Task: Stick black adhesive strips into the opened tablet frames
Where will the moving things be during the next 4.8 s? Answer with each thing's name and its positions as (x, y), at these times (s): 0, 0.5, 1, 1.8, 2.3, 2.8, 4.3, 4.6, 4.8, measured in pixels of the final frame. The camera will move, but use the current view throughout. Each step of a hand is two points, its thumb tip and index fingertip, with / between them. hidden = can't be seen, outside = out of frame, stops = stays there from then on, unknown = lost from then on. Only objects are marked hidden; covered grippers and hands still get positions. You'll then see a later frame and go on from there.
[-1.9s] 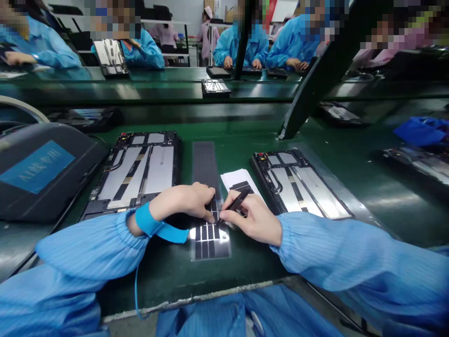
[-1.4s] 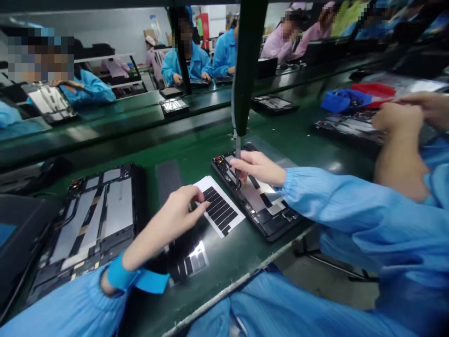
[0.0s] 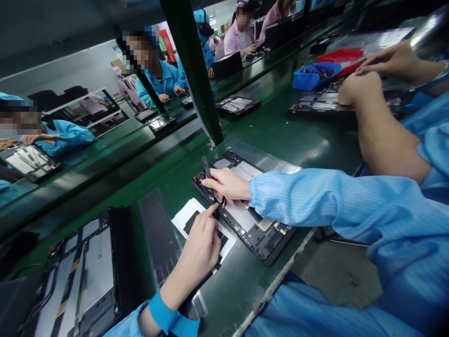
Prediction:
black tweezers: (208, 174) (211, 170) (219, 148) (218, 149) (213, 178) (188, 208) (278, 166) (227, 240) (228, 240)
opened tablet frame: (246, 206) (246, 206) (246, 206) (151, 172) (94, 203) (41, 233) stops
left hand: (212, 232)/(222, 231) (219, 239)/(228, 235) unknown
right hand: (203, 181)/(209, 185) (205, 176)/(211, 181) (221, 158)/(228, 167) (215, 153)/(223, 164) (210, 181)/(218, 190) (185, 222)/(196, 223) (254, 169)/(259, 181) (216, 263)/(218, 255) (219, 261)/(222, 253)

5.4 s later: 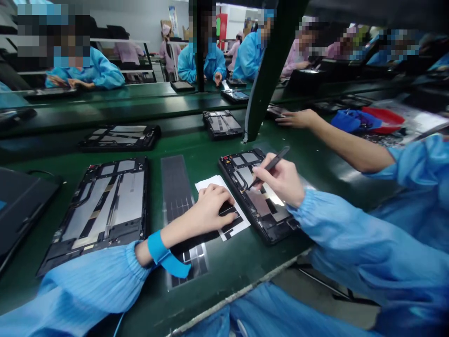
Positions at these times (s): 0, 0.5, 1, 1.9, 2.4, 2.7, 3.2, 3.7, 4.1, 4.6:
black tweezers: (269, 167) (262, 175) (286, 170) (201, 203) (255, 162) (247, 160) (248, 160) (248, 161) (251, 158) (251, 155)
left hand: (236, 215)/(234, 206) (230, 203)/(241, 192) (229, 205)/(248, 199) (189, 226)/(181, 210) (220, 194)/(218, 191) (233, 202)/(237, 185) (232, 206)/(236, 205) (232, 206)/(238, 212) (231, 212)/(240, 218) (247, 224)/(253, 219)
right hand: (252, 171)/(263, 177) (249, 174)/(256, 184) (264, 170)/(269, 175) (185, 218)/(191, 219) (243, 164)/(249, 171) (236, 166)/(242, 172) (237, 163)/(244, 170) (237, 164)/(244, 170) (239, 159)/(246, 166) (242, 154)/(245, 167)

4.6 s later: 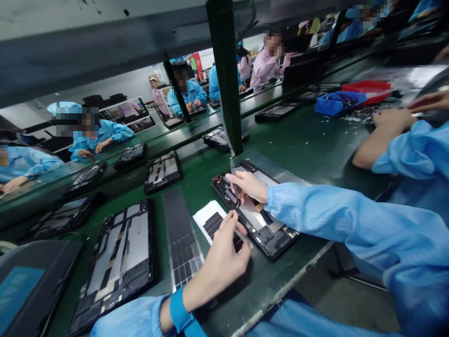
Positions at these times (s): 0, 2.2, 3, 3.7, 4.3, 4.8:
black tweezers: (233, 173) hidden hidden (238, 240) (249, 215) (250, 198)
opened tablet frame: (256, 208) hidden (108, 200) stops
opened tablet frame: (163, 171) hidden (254, 208) stops

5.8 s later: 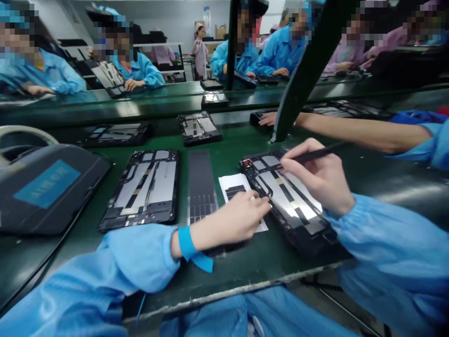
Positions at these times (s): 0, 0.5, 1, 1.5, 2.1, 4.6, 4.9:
black tweezers: (310, 155) (215, 185) (219, 181) (279, 149) (262, 162) hidden hidden
opened tablet frame: (288, 199) (288, 199) (288, 199) (288, 199) (288, 199) (230, 143) (207, 126)
left hand: (253, 214)/(263, 211) (202, 204)/(201, 192) (206, 203)/(200, 191) (227, 188)/(219, 186) (255, 216)/(254, 215) unknown
right hand: (279, 165)/(284, 168) (203, 195)/(206, 197) (207, 191)/(211, 192) (262, 155)/(267, 161) (256, 170)/(262, 175) (238, 172)/(246, 156) (227, 139)/(234, 129)

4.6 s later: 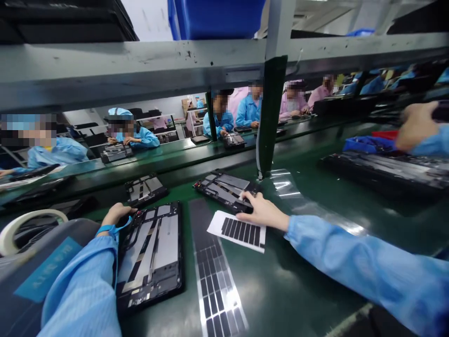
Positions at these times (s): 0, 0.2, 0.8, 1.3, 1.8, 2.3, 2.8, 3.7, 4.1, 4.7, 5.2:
black tweezers: hidden hidden hidden hidden (398, 191) (319, 214) (377, 243) (259, 252) (269, 206) (263, 211) (264, 217)
opened tablet frame: (226, 190) (204, 177) (197, 173) (174, 181) (135, 196) stops
opened tablet frame: (146, 190) (146, 190) (145, 184) (188, 164) (340, 213) (281, 234) (270, 229) stops
white sheet of black adhesive strips: (239, 231) (239, 231) (239, 231) (239, 231) (240, 226) (237, 245) (235, 242) stops
right hand: (239, 215)/(243, 198) (222, 184)/(227, 175) (222, 176)/(222, 176) unknown

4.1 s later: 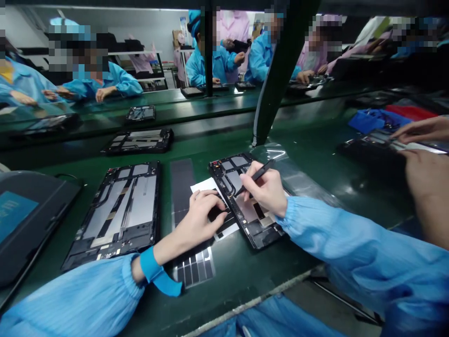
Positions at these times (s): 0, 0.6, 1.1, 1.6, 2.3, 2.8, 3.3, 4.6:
black tweezers: (258, 174) (249, 179) (250, 185) (214, 232) (201, 226) (231, 169) (231, 164) (231, 162)
left hand: (223, 215)/(224, 211) (221, 211)/(225, 200) (217, 210)/(226, 206) (193, 223)/(196, 213) (190, 244)/(188, 224) (214, 207)/(215, 199) (217, 217)/(219, 217) (222, 220)/(229, 214)
right hand: (240, 178)/(250, 187) (233, 179)/(244, 188) (233, 186)/(241, 194) (201, 243)/(204, 240) (186, 241)/(191, 243) (223, 170)/(230, 176) (223, 167)/(228, 173) (223, 164)/(229, 169)

